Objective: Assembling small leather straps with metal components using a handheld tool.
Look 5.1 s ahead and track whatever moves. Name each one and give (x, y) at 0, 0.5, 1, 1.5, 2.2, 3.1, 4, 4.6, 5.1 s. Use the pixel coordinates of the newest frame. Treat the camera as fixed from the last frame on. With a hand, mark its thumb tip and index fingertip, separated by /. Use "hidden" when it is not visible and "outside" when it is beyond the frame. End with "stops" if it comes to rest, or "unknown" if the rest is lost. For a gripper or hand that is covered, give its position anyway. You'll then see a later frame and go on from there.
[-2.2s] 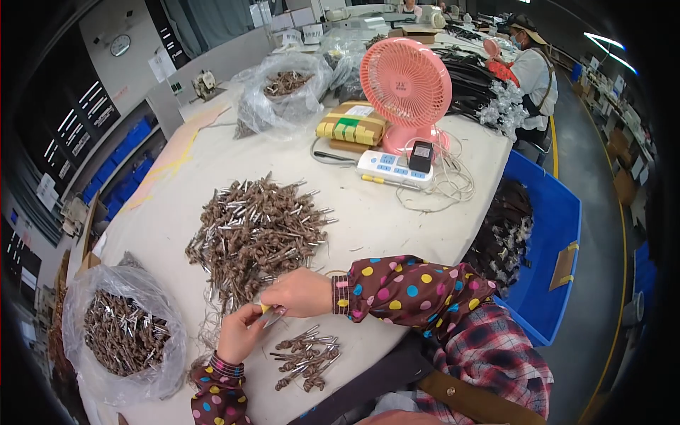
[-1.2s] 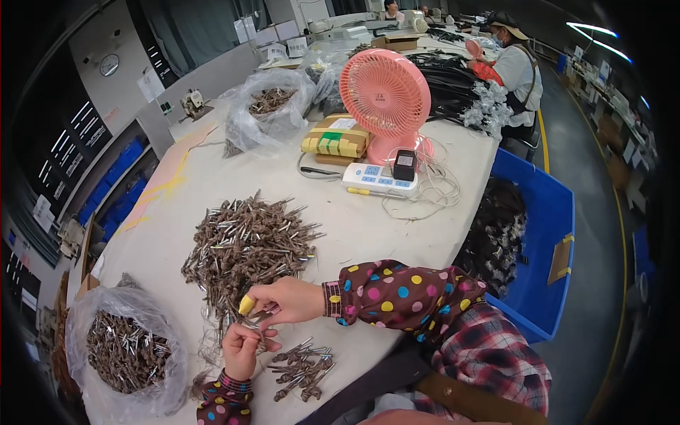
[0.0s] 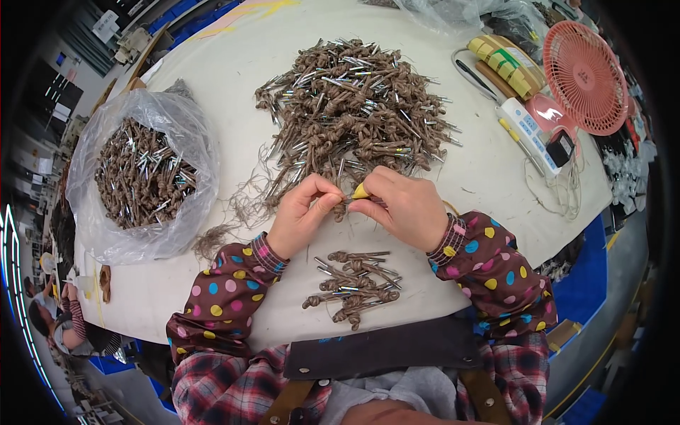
small metal thread snips: (361, 199) (362, 200) (359, 205) (370, 185) (375, 184) (378, 183) (372, 205) (379, 182) (355, 234)
knotted brown cord with metal tips: (340, 202) (339, 203) (338, 210) (352, 216) (356, 207) (357, 221) (345, 208) (352, 220) (377, 259)
left hand: (334, 196)/(336, 195) (336, 195)/(337, 196) (336, 199)/(337, 201) (349, 216)/(347, 212) (348, 226)/(353, 201) (344, 217)/(347, 218) (341, 205)/(338, 202) (344, 217)/(344, 215) (309, 206)/(321, 190)
right hand: (355, 209)/(371, 197) (354, 210)/(370, 199) (352, 216)/(367, 201) (348, 198)/(351, 186) (361, 195)/(361, 180) (359, 196)/(351, 170) (357, 214)/(374, 202) (356, 197)/(358, 174) (351, 248)/(354, 230)

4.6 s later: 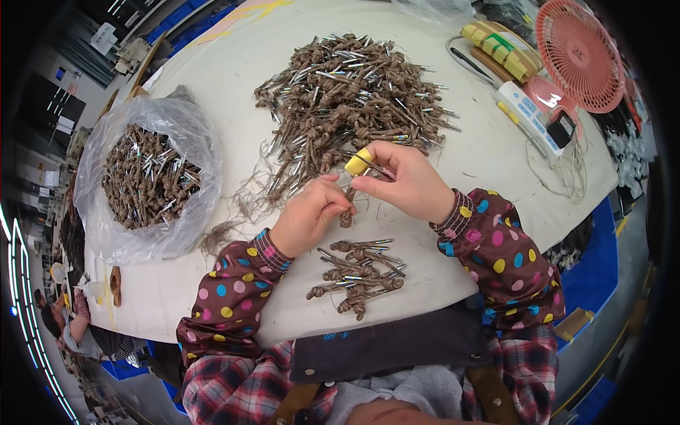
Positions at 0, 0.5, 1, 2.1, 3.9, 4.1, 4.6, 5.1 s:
small metal thread snips: (376, 169) (357, 223) (385, 164) (371, 170) (391, 147) (371, 176) stops
knotted brown cord with metal tips: (347, 205) (375, 242) stops
knotted brown cord with metal tips: hidden (327, 190) hidden (325, 196) (331, 182) (335, 179) (339, 174) (334, 178)
left hand: (344, 206)/(344, 204) (310, 198)/(322, 182) (333, 202)/(332, 195) (325, 198)/(328, 187) (329, 186)/(313, 172) (330, 186)/(315, 172) (313, 179)/(315, 165) (316, 181)/(316, 174)
right hand: (354, 185)/(355, 162) (353, 237)/(356, 220) (370, 170)/(375, 155) (363, 182)/(374, 155) (379, 156)/(379, 126) (349, 190)/(350, 160) (354, 184)/(352, 162) (354, 183)/(365, 156)

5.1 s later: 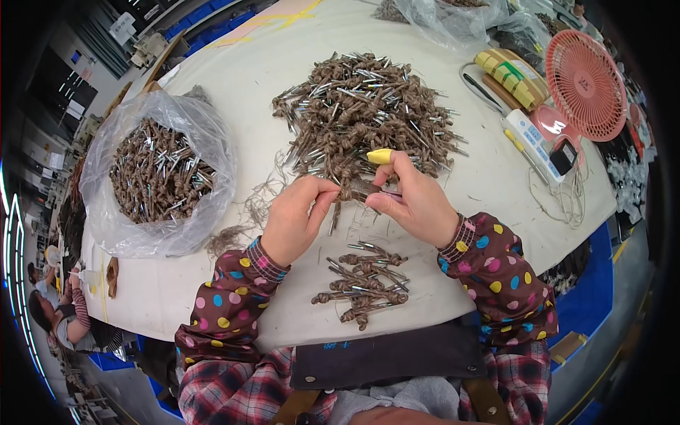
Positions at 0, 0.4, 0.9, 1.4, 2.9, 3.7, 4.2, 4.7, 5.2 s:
small metal thread snips: (380, 190) (363, 199) (380, 194) (381, 191) (369, 207) (383, 203) (382, 198) (385, 191) (389, 179)
knotted brown cord with metal tips: (347, 192) (349, 203) (348, 203) (349, 182) (358, 216) (345, 196) (362, 202) (357, 231) (343, 206)
left hand: (330, 194)/(330, 188) (336, 199)/(338, 194) (336, 197)/(334, 195) (341, 194)/(330, 164) (339, 210)/(344, 204) (331, 193)/(331, 185) (344, 215)/(351, 199) (352, 222)/(354, 223) (342, 202)/(344, 204)
right hand: (367, 199)/(378, 174) (364, 209)/(382, 197) (367, 205)/(379, 186) (367, 197)/(371, 183) (366, 215)/(382, 203) (369, 211)/(378, 189) (366, 214)/(378, 197) (366, 209)/(366, 189) (376, 189)/(386, 168)

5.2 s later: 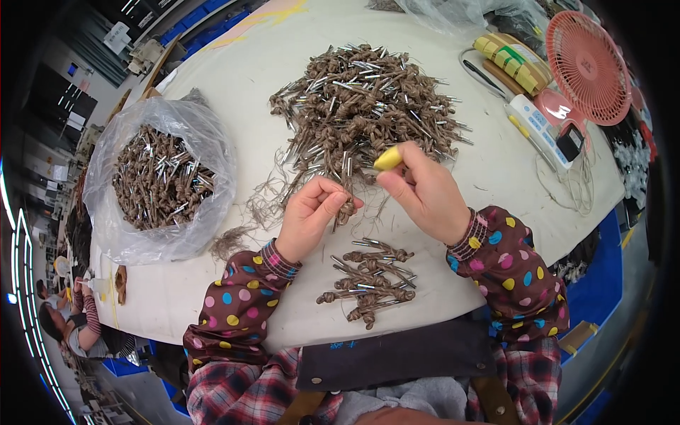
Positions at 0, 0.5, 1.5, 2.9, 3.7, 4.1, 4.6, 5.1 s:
small metal thread snips: (391, 172) (378, 203) (384, 177) (395, 194) (376, 202) (376, 206) (384, 180) (392, 174)
knotted brown cord with metal tips: (345, 202) (347, 206) (359, 214) (360, 220) (350, 206) (350, 209) (354, 212) (365, 198)
left hand: (343, 198)/(347, 200) (344, 199)/(346, 197) (343, 202)/(344, 203) (345, 211)/(351, 214) (342, 199)/(344, 197) (345, 204)/(347, 201) (346, 204)/(348, 203) (361, 219)/(357, 181)
right hand: (377, 183)/(388, 161) (366, 209)/(383, 202) (364, 192)/(365, 175) (372, 206)/(359, 166) (364, 209)/(386, 202) (363, 212)/(385, 205) (367, 188)/(371, 168) (374, 181)/(380, 157)

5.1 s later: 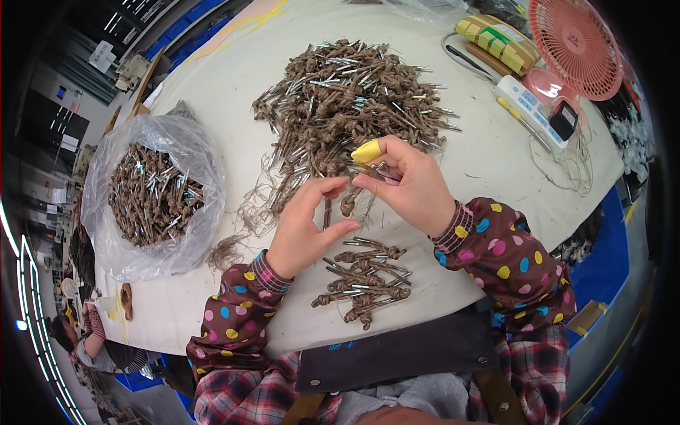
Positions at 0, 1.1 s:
left hand: (349, 219)/(342, 181) (334, 204)/(352, 200)
right hand: (358, 180)/(362, 154) (372, 182)/(384, 145)

